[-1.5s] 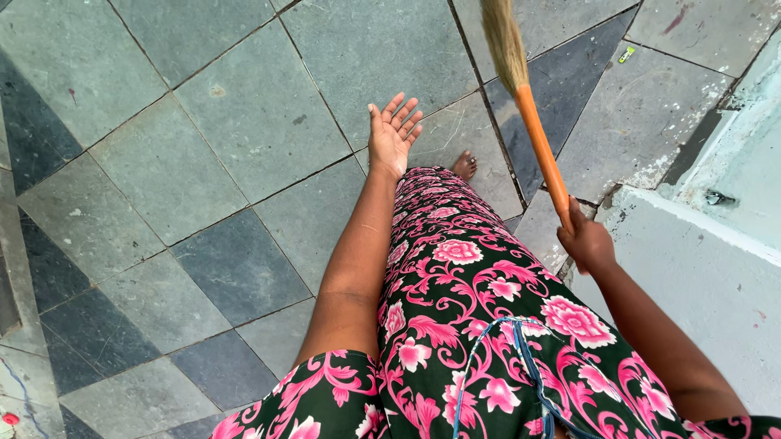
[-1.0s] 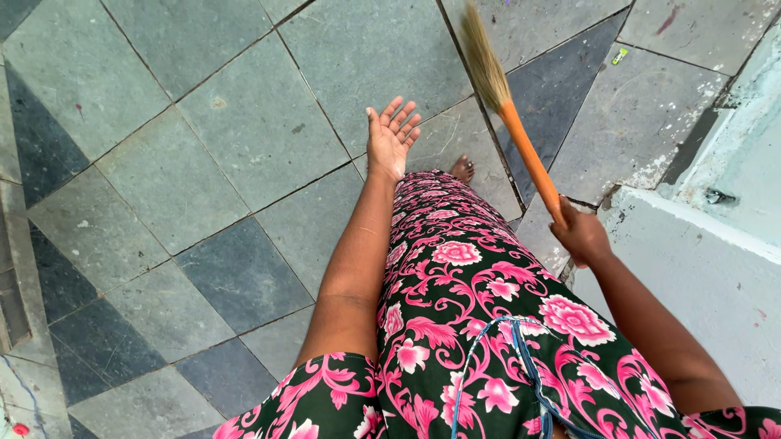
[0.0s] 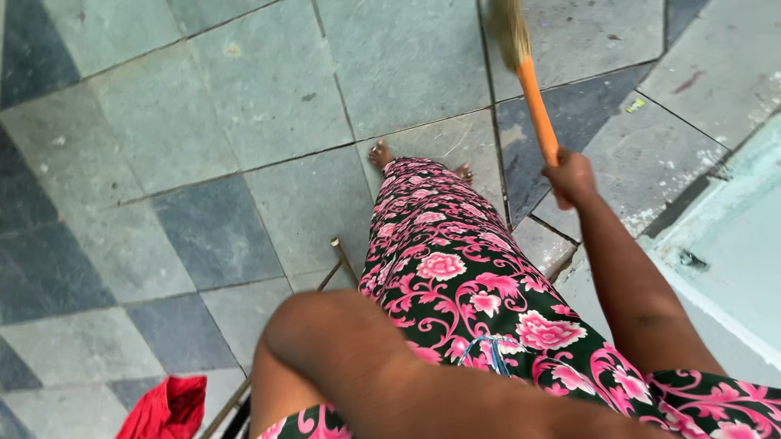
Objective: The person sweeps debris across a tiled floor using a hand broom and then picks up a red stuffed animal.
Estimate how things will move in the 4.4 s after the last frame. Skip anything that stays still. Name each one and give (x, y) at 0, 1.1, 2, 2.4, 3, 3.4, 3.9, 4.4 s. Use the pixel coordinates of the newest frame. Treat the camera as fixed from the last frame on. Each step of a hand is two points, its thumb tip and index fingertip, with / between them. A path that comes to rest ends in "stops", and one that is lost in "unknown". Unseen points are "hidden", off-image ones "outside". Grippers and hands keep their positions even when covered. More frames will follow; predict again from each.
grass hand broom with orange handle: (531, 88) (508, 72) (501, 74) (503, 36) (487, 20) outside outside outside
left hand: outside outside outside (304, 2)/outside (291, 16)/(326, 5) (284, 15)/(319, 5) (283, 0)/outside (255, 1)/outside
right hand: (544, 173)/(552, 165) (518, 156)/(529, 137) (514, 161)/(531, 135) (506, 144)/(528, 117) (500, 121)/(519, 92) (494, 113)/(517, 86) (484, 105)/(498, 93) (462, 80)/(472, 82)

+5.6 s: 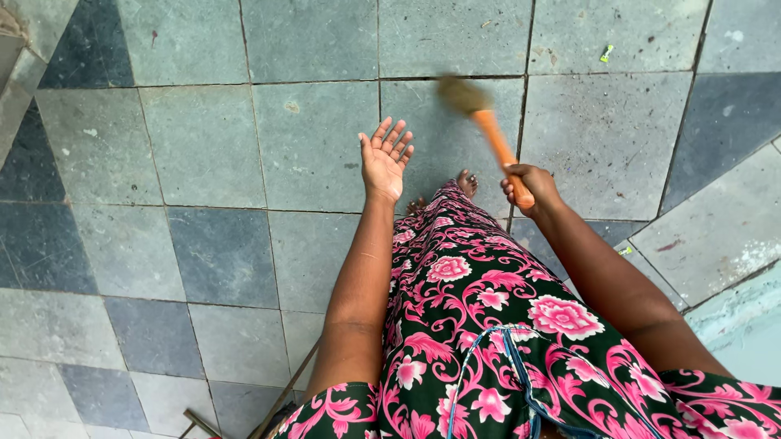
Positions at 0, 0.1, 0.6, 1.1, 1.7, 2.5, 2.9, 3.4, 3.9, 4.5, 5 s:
grass hand broom with orange handle: (489, 129) (522, 125) (444, 126) (397, 92) (415, 93) (444, 60) (391, 75) (350, 48) (411, 2) outside outside
left hand: (360, 134)/(390, 119) (361, 138)/(390, 123) (344, 126)/(374, 112) (298, 108)/(331, 96) (267, 99)/(300, 87) (258, 97)/(292, 86) (248, 87)/(283, 75) (248, 70)/(281, 55) (251, 41)/(284, 25) (236, 10)/outside outside
right hand: (504, 169)/(503, 175) (511, 163)/(511, 168) (483, 150)/(480, 157) (420, 152)/(423, 156) (412, 154)/(415, 157) (429, 141)/(439, 140) (408, 138)/(415, 136) (387, 118)/(392, 111) (407, 81)/(414, 84) (399, 68)/(405, 72) (350, 58)/(360, 53)

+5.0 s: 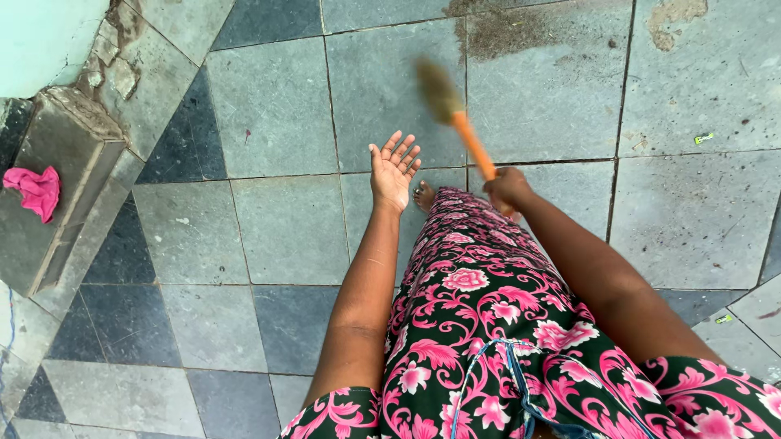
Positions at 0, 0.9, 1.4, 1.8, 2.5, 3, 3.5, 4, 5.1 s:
grass hand broom with orange handle: (465, 129) (505, 99) (443, 81) (435, 43) (389, 27) (507, 14) (423, 33) (380, 19) (455, 12)
left hand: (370, 145)/(400, 132) (330, 136)/(360, 122) (327, 128)/(356, 116) (325, 106)/(354, 92) (326, 85)/(354, 71) (324, 49)/(355, 40) (307, 17)/(341, 13) (300, 8)/(336, 7) outside
right hand: (484, 188)/(490, 181) (480, 147)/(485, 151) (454, 135)/(456, 136) (427, 118)/(429, 118) (408, 83)/(414, 88) (475, 71)/(479, 76) (440, 82)/(443, 86) (399, 76)/(404, 81) (436, 68)/(440, 74)

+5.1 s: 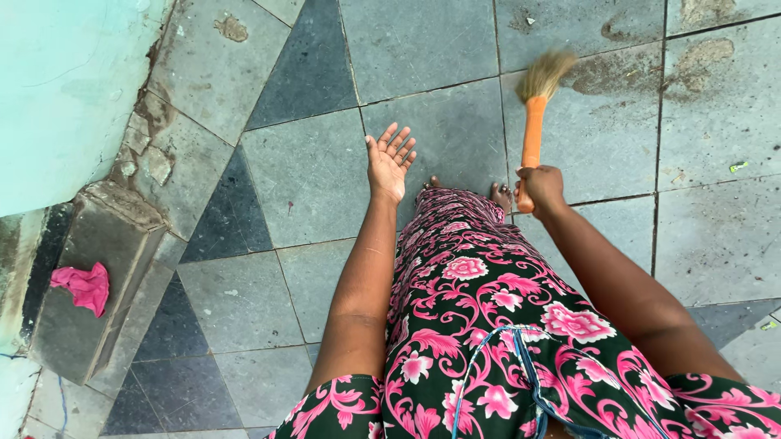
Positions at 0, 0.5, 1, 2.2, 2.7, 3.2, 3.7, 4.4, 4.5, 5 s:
grass hand broom with orange handle: (533, 119) (462, 137) (397, 115) (537, 81) (505, 116) (463, 127) (537, 119) (570, 125) (537, 133) (640, 137)
left hand: (367, 138)/(396, 125) (370, 125)/(399, 114) (349, 141)/(377, 128) (357, 135)/(385, 125) (366, 124)/(395, 115) (389, 126)/(417, 120) (424, 131)/(450, 125) (474, 137)/(499, 131) (480, 139)/(504, 134) (502, 150)/(525, 143)
right hand: (518, 171)/(521, 175) (486, 179)/(485, 186) (435, 177)/(440, 163) (511, 139)/(519, 142) (518, 181)/(522, 179) (496, 203)/(503, 186) (529, 201)/(535, 196) (559, 207)/(564, 199) (547, 216)/(551, 197) (607, 209)/(610, 205)

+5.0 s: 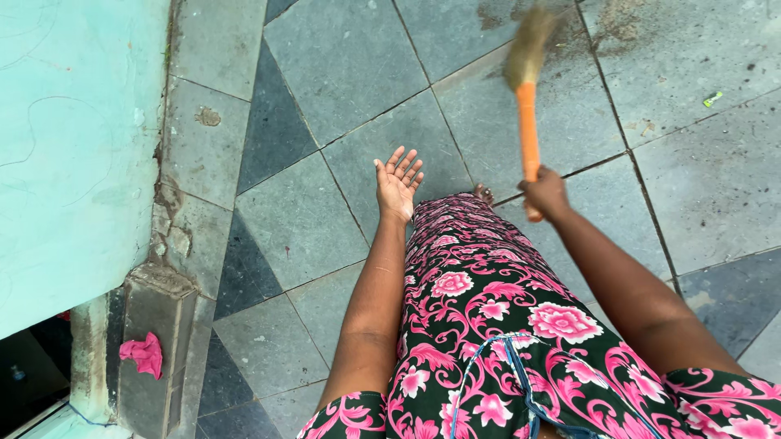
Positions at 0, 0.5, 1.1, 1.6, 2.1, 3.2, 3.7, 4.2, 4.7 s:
grass hand broom with orange handle: (527, 110) (504, 120) (479, 150) (517, 129) (555, 123) (486, 184) (448, 194) (563, 187) (513, 243)
left hand: (375, 160)/(402, 148) (373, 158)/(400, 146) (379, 149)/(407, 137) (395, 145)/(423, 135) (409, 138)/(439, 130) (383, 165)/(412, 153) (355, 222)/(383, 208) (365, 228)/(392, 215) (412, 224)/(440, 212)
right hand: (520, 185)/(526, 180) (523, 160)/(524, 164) (523, 207)/(527, 189) (537, 210)/(547, 189) (548, 211)/(558, 197) (531, 244)/(534, 225) (483, 264)/(489, 248) (554, 262)/(560, 256) (546, 306)/(549, 286)

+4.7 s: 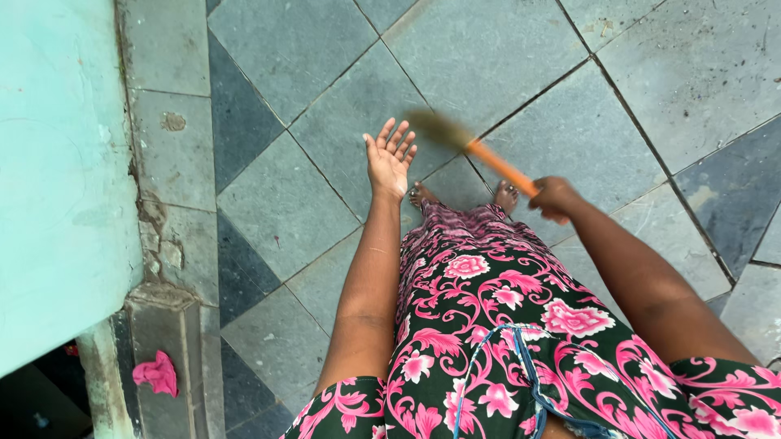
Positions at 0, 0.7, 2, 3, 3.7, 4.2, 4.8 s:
grass hand broom with orange handle: (484, 154) (502, 186) (523, 148) (398, 81) outside outside outside
left hand: (365, 135)/(393, 120) (398, 171)/(423, 153) (392, 164)/(415, 143) (374, 100)/(370, 86) (386, 19)/outside outside outside
right hand: (530, 208)/(531, 189) (564, 230)/(561, 214) (584, 203)/(583, 178) (466, 112)/(458, 108) outside outside outside

